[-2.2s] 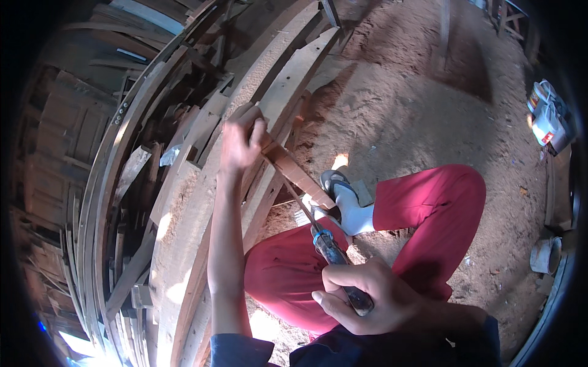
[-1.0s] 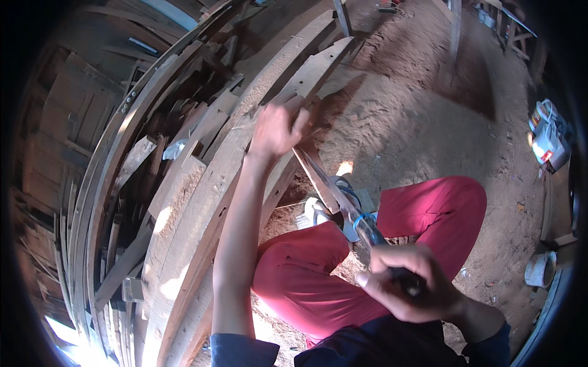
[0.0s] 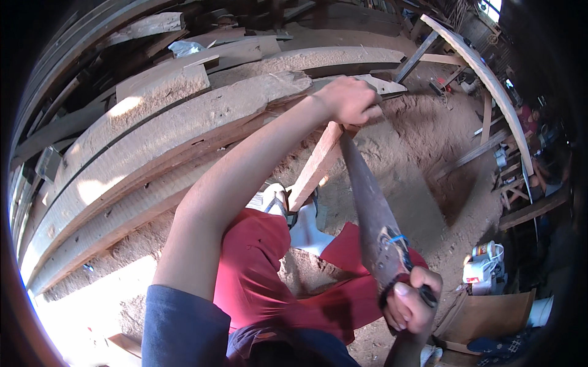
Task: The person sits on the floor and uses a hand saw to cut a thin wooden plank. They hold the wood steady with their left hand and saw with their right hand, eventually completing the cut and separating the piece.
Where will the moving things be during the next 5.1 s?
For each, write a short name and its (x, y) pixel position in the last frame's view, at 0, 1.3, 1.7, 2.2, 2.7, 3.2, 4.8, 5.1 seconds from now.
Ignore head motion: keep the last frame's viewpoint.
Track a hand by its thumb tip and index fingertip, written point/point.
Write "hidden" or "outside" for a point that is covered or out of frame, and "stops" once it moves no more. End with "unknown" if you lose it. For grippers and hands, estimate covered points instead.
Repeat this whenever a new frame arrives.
hand saw: (373, 209) (386, 206) (396, 213) (393, 211) (379, 202) (379, 208) (368, 208) (372, 208)
narrow wooden plank: (319, 161) (322, 163) (330, 163) (328, 168) (325, 166) (327, 156) (319, 162) (324, 160)
left hand: (378, 112)/(368, 106) (395, 121)/(379, 115) (403, 114)/(388, 110) (408, 114)/(386, 116) (403, 103)/(386, 106) (399, 92)/(389, 91) (388, 104)/(373, 102) (396, 102)/(377, 105)
right hand: (402, 291)/(417, 296) (438, 289)/(439, 287) (474, 295)/(462, 302) (445, 287)/(453, 287) (424, 280)/(420, 267) (425, 308)/(421, 297) (398, 290)/(402, 293) (393, 289)/(401, 296)

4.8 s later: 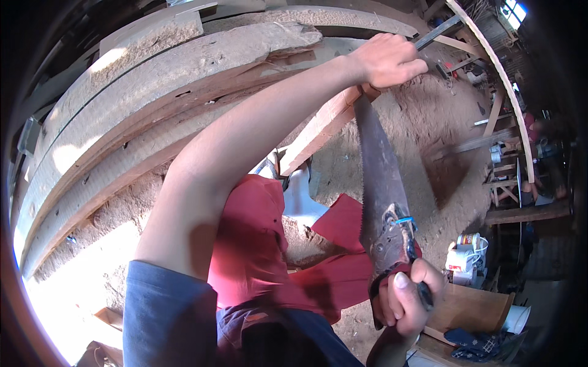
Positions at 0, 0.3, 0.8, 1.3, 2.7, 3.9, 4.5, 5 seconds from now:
hand saw: (383, 183) (388, 184) (385, 187) (405, 185) (377, 170) (396, 179) (380, 163) (382, 169)
narrow wooden plank: (329, 121) (333, 121) (328, 113) (324, 111) (324, 115) (324, 110) (323, 116) (325, 118)
left hand: (419, 72)/(400, 66) (426, 73)/(402, 71) (416, 52)/(398, 54) (407, 51)/(402, 49) (410, 53)/(389, 54) (409, 47)/(393, 49) (407, 54)/(400, 56) (414, 61)/(394, 62)
right hand: (405, 281)/(409, 285) (401, 280)/(409, 289) (412, 313)/(412, 312) (455, 286)/(462, 285) (380, 269)/(405, 288) (410, 292)/(434, 295) (392, 249)/(419, 263) (388, 267)/(416, 285)

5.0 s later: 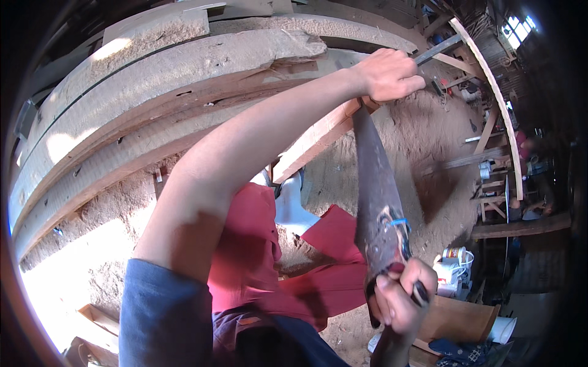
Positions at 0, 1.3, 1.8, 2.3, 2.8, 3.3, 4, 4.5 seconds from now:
hand saw: (378, 189) (376, 177) (367, 201) (379, 194) (381, 171) (381, 174) (391, 190) (379, 181)
left hand: (415, 83)/(394, 81) (410, 75)/(392, 79) (398, 66)/(383, 67) (404, 69)/(387, 71) (407, 73)/(392, 74) (414, 77)/(397, 79) (418, 83)/(404, 83) (385, 78)/(398, 70)
right hand: (380, 282)/(406, 299) (373, 268)/(396, 286) (361, 304)/(388, 321) (386, 288)/(408, 305) (400, 250)/(426, 266) (403, 261)/(425, 268) (414, 306)/(426, 296) (383, 269)/(407, 289)

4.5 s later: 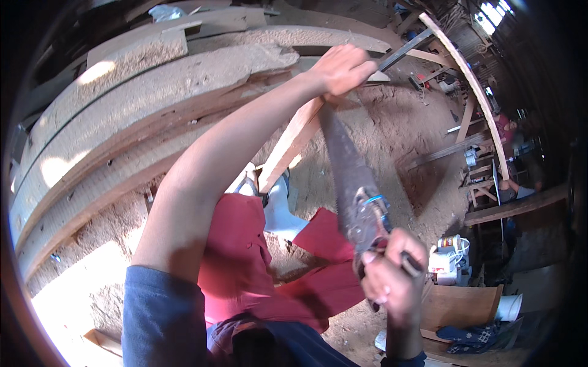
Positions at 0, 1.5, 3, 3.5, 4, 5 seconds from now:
hand saw: (354, 176) (324, 182) (359, 209) (364, 206) (364, 207) (361, 200)
narrow wooden plank: (295, 138) (308, 124) (320, 147) (318, 151) (317, 150) (312, 148)
left hand: (355, 81)/(366, 72) (348, 54)/(332, 65) (396, 113)/(379, 106) (396, 114)/(379, 108) (397, 112)/(381, 107) (394, 109)/(379, 103)
right hand: (368, 257)/(395, 273) (332, 266)/(331, 280) (381, 282)/(375, 286) (387, 285)/(373, 290) (374, 292)/(369, 289) (375, 280)/(370, 282)

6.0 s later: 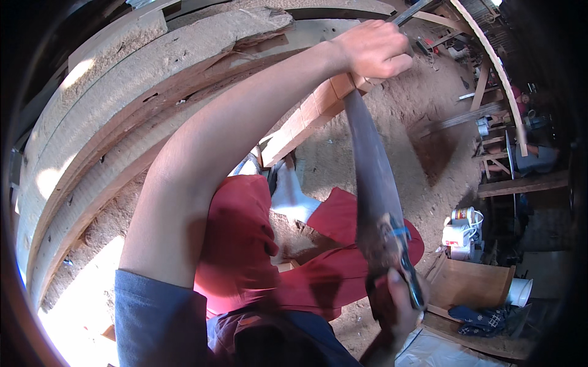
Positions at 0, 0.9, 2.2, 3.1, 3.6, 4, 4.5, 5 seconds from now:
hand saw: (376, 183) (374, 192) (386, 174) (382, 196) (375, 196) (373, 188) (383, 215) (374, 180)
narrow wooden plank: (313, 112) (303, 108) (302, 112) (302, 108) (314, 103) (318, 110) (312, 110) (314, 108)
left hand: (401, 61)/(384, 58) (388, 44)/(370, 43) (393, 51)/(375, 48) (386, 46)/(370, 44) (374, 45)/(365, 43) (369, 47)/(372, 42) (363, 46)/(368, 42) (371, 51)/(360, 46)
right hand: (390, 275)/(387, 278) (393, 285)/(386, 293) (411, 280)/(416, 272) (416, 293)/(410, 308) (399, 288)/(393, 306) (388, 280)/(379, 283) (402, 296)/(394, 311) (393, 277)/(386, 295)

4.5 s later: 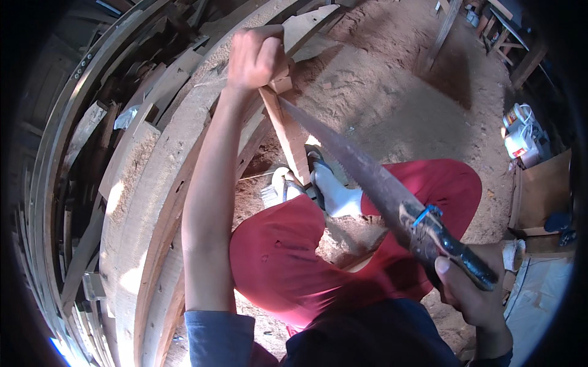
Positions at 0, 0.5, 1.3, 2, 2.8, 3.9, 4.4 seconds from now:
hand saw: (377, 180) (349, 154) (365, 177) (356, 153) (352, 167) (322, 159) (333, 191)
narrow wooden plank: (286, 127) (285, 125) (275, 132) (267, 134) (265, 136) (277, 121) (272, 120)
left hand: (281, 49)/(277, 45) (287, 49)/(278, 51) (278, 48)/(274, 53) (275, 40)/(270, 48) (261, 46)/(258, 50) (250, 58)/(244, 64) (239, 57)/(224, 68)
right hand: (437, 252)/(438, 271) (419, 236)/(422, 256) (430, 244)/(428, 258) (433, 223)/(433, 236) (420, 237)/(426, 255) (386, 265)/(398, 256) (376, 259)/(382, 258)

